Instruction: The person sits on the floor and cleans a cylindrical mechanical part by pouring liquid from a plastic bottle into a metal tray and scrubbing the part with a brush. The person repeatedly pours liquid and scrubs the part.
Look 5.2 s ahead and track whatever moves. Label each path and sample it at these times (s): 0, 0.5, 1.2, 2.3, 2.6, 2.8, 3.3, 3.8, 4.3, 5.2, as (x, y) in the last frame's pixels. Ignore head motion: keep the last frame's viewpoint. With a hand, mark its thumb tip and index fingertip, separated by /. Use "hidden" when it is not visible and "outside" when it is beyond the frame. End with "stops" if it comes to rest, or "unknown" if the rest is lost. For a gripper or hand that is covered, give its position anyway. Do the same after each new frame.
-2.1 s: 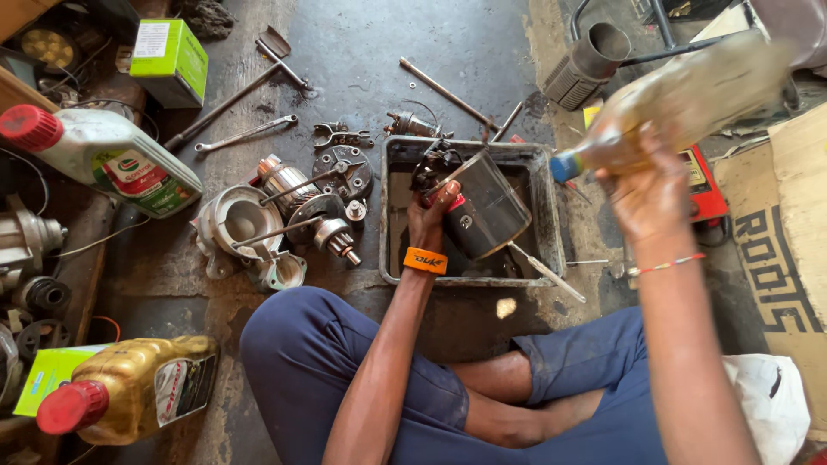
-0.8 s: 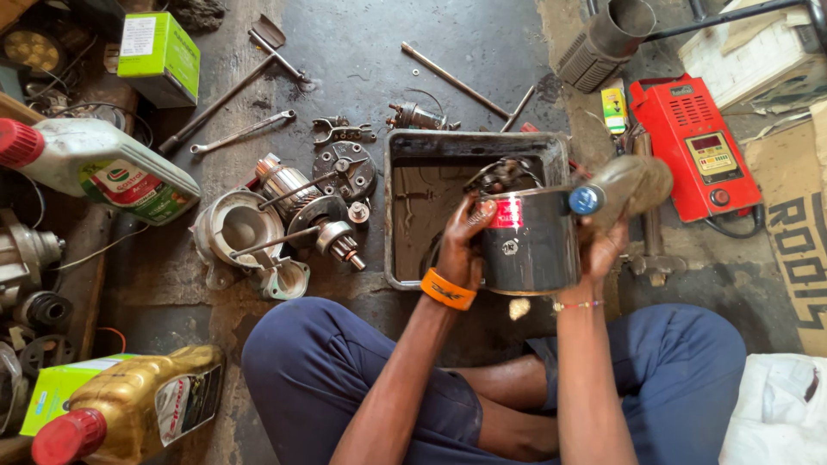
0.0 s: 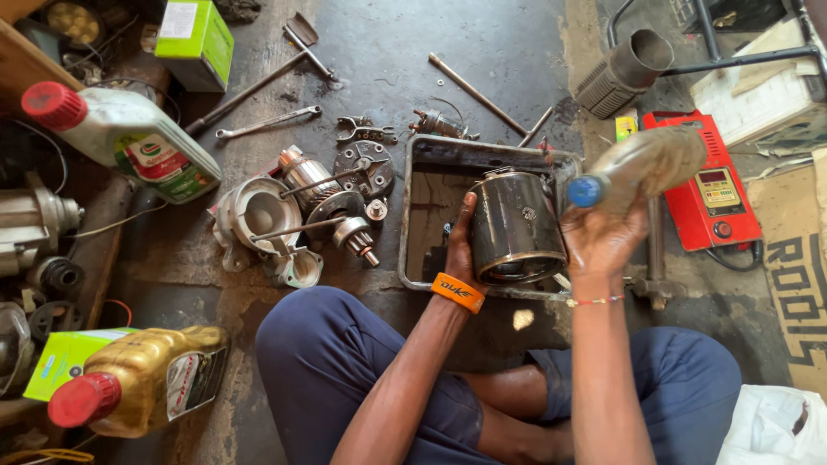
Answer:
black cylindrical motor housing: (516, 226) (513, 223) (505, 224) (509, 221) (511, 221) (512, 221) (513, 219) (514, 218) (502, 217) (507, 222)
clear plastic bottle with blue cap: (642, 167) (767, 160) (769, 129) (758, 92) (744, 91) (742, 95) (727, 92) (715, 89) (718, 77) (696, 60)
left hand: (468, 196)/(503, 200) (466, 203)/(498, 199) (464, 206)/(497, 200) (470, 205)/(493, 198) (472, 204)/(495, 200) (471, 204)/(494, 201) (477, 203)/(500, 201) (476, 204)/(496, 198) (486, 206)/(480, 192) (493, 210)/(484, 199)
right hand: (647, 186)/(621, 165) (719, 184)/(759, 145) (717, 161)/(775, 114) (681, 154)/(731, 92) (672, 140)/(727, 77) (659, 163)/(691, 112) (645, 163)/(681, 105) (635, 162)/(665, 112) (640, 139)/(682, 91) (592, 139)/(630, 99)

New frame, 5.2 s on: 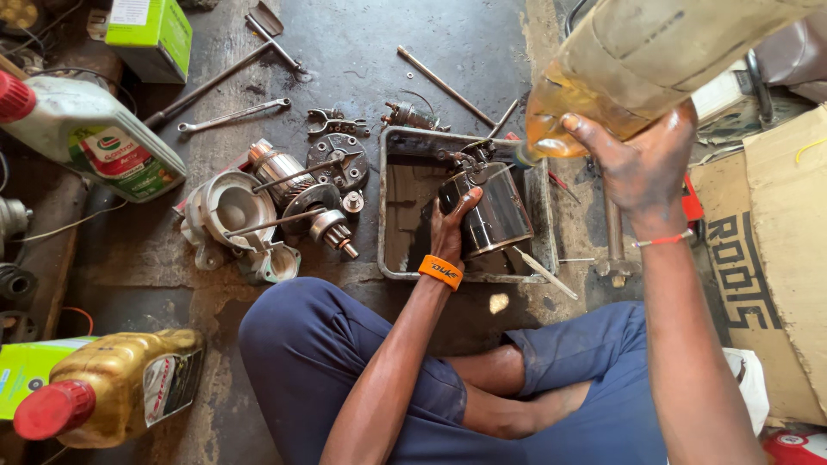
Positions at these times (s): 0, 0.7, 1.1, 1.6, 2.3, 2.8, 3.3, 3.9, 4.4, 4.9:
black cylindrical motor housing: (487, 208) (489, 206) (488, 206) (489, 206) (490, 204) (487, 203) (496, 204) (487, 217) (511, 224) (506, 208)
clear plastic bottle with blue cap: (665, 49) (707, 71) (682, 64) (671, 65) (672, 51) (662, 66) (723, 18) (581, 198) (606, 213) (737, 144)
left hand: (475, 195)/(464, 187) (457, 186)/(475, 189) (458, 186)/(471, 187) (459, 186)/(471, 188) (461, 184)/(471, 182) (458, 182)/(465, 179) (459, 184)/(475, 176) (442, 186)/(485, 180) (488, 202)/(498, 204) (475, 195)/(492, 197)
right hand: (573, 123)/(606, 85) (604, 147)/(640, 103) (587, 145)/(619, 106) (578, 148)/(610, 111) (581, 123)/(626, 79) (573, 158)/(591, 124) (592, 119)/(631, 81) (577, 197)/(562, 186) (606, 221)/(586, 203) (660, 176)/(671, 149)

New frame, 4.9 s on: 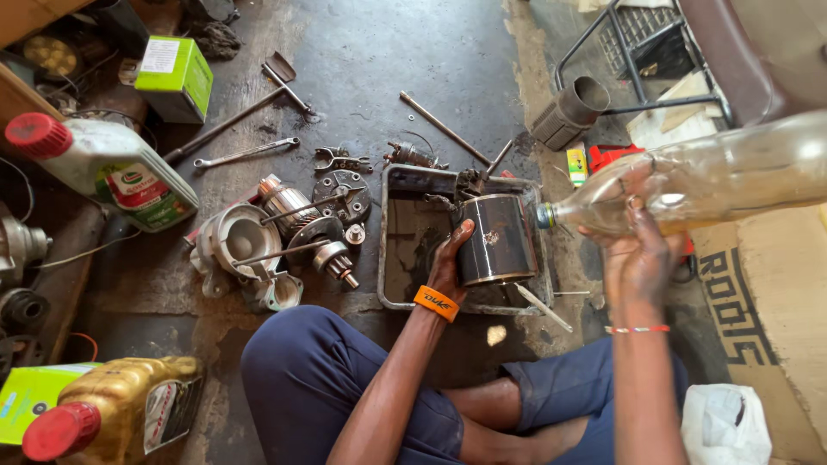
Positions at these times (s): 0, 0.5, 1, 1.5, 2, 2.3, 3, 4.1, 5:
black cylindrical motor housing: (496, 239) (491, 242) (496, 247) (499, 257) stops
clear plastic bottle with blue cap: (704, 181) (680, 127) (588, 89) (580, 97) (553, 97) (541, 101) (531, 96) (521, 91) (517, 90)
left hand: (466, 227)/(483, 228) (477, 231)/(484, 228) (494, 235)/(471, 223) (507, 244)/(458, 232) (507, 241)/(458, 232) (507, 242)/(461, 231) (509, 241)/(463, 232) (509, 237)/(462, 232) (510, 234)/(460, 231)
right hand: (637, 210)/(646, 185) (602, 180)/(675, 143) (510, 181)/(528, 153) (507, 191)/(522, 167) (489, 184)/(508, 159) (484, 187)/(498, 165) (477, 181)/(492, 163) (473, 174)/(490, 152) (473, 177)/(491, 153)

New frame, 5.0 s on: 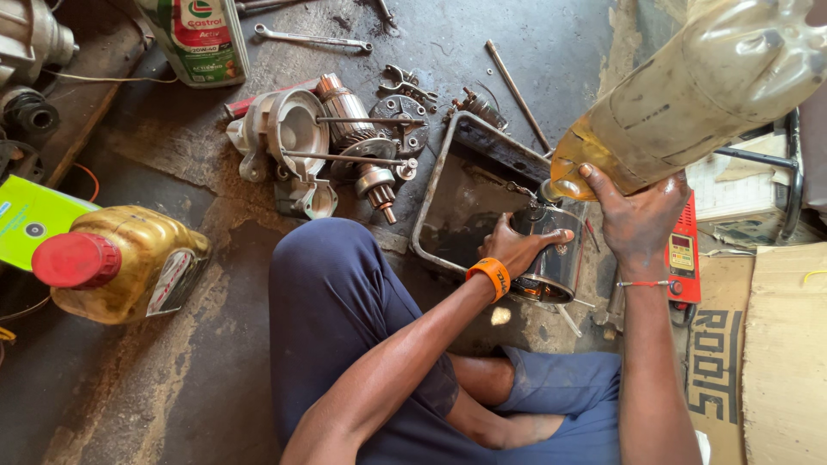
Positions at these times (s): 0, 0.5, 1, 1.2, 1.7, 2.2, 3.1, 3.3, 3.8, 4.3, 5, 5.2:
black cylindrical motor housing: (547, 253) (548, 252) (549, 253) (548, 249) (541, 236) (536, 225) (531, 215) stops
clear plastic bottle with blue cap: (685, 98) (673, 92) (676, 91) (749, 130) outside outside (823, 219) (786, 283) (744, 353) (723, 335) (711, 343) (716, 339)
left hand: (570, 238)/(505, 215) (571, 237)/(507, 215) (572, 237)/(507, 216) (557, 225)/(523, 218) (513, 205)/(533, 209) (506, 195)/(526, 197) (506, 192)/(522, 191) (510, 191)/(524, 189) (498, 187)/(526, 186) stops
right hand: (585, 169)/(614, 152) (577, 160)/(604, 149) (577, 146)/(611, 128) (652, 169)/(674, 149) (727, 230)/(786, 200) (763, 214)/outside (761, 233)/(824, 210) (725, 282)/(764, 264) (664, 322)/(712, 318) (635, 297)/(695, 295) (597, 300)/(646, 292) (607, 298)/(662, 293)

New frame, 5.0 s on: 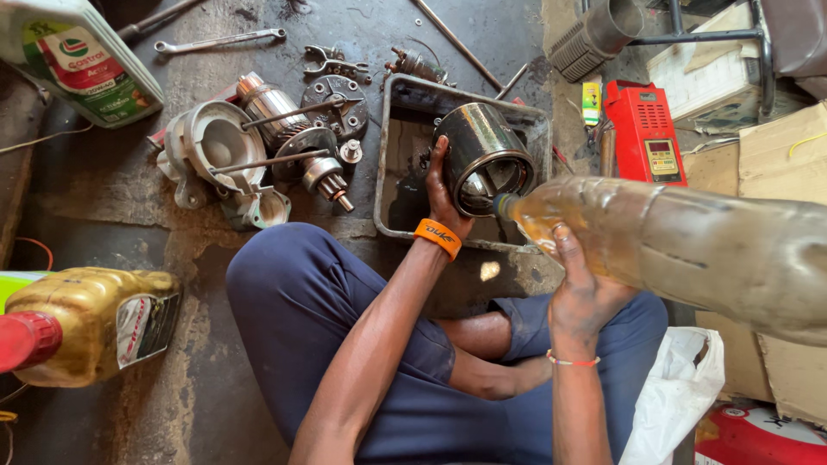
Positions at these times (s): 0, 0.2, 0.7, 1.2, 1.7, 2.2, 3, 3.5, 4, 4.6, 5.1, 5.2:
clear plastic bottle with blue cap: (685, 245) (686, 242) (672, 255) (672, 256) (689, 251) (696, 250) (699, 231) (697, 213) (702, 209) (678, 199) (666, 217) (670, 220)
left hand: (439, 140)/(470, 131) (440, 142)/(467, 130) (436, 140)/(465, 128) (436, 139)/(469, 128) (437, 139)/(468, 128) (438, 139)/(469, 130) (441, 139)/(471, 132) (449, 139)/(476, 133) (452, 140)/(478, 135) (457, 141)/(482, 135) (451, 141)/(488, 136) (450, 141)/(488, 136)
right hand: (560, 232)/(610, 209) (566, 227)/(624, 206) (548, 242)/(580, 225) (554, 243)/(583, 228) (576, 232)/(630, 216) (584, 224)/(641, 209) (589, 210)/(662, 200) (593, 194)/(657, 179) (607, 197)/(656, 185) (583, 193)/(627, 178) (552, 213)/(601, 189) (557, 217)/(606, 195)

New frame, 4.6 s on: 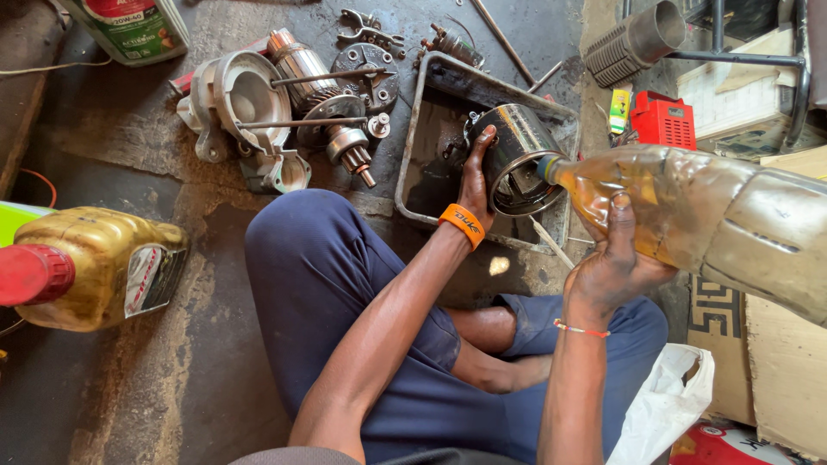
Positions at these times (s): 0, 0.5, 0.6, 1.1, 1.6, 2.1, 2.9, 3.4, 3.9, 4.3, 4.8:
clear plastic bottle with blue cap: (713, 217) (700, 233) (705, 237) (716, 236) (707, 227) (714, 222) (697, 242) (698, 238) (701, 235) (693, 233) (701, 233)
left hand: (489, 132)/(510, 131) (483, 131)/(518, 132) (483, 132)/(518, 132) (480, 132)/(520, 131) (478, 130)/(518, 126) (478, 131)/(517, 128) (473, 125)/(508, 118) stops
right hand: (619, 200)/(662, 190) (584, 215)/(636, 199) (589, 221)/(641, 205) (595, 219)/(646, 206) (582, 215)/(623, 197) (604, 206)/(664, 191) (579, 224)/(634, 208) (583, 220)/(629, 207) (585, 216)/(631, 205) (578, 216)/(628, 204) (590, 214)/(637, 202)

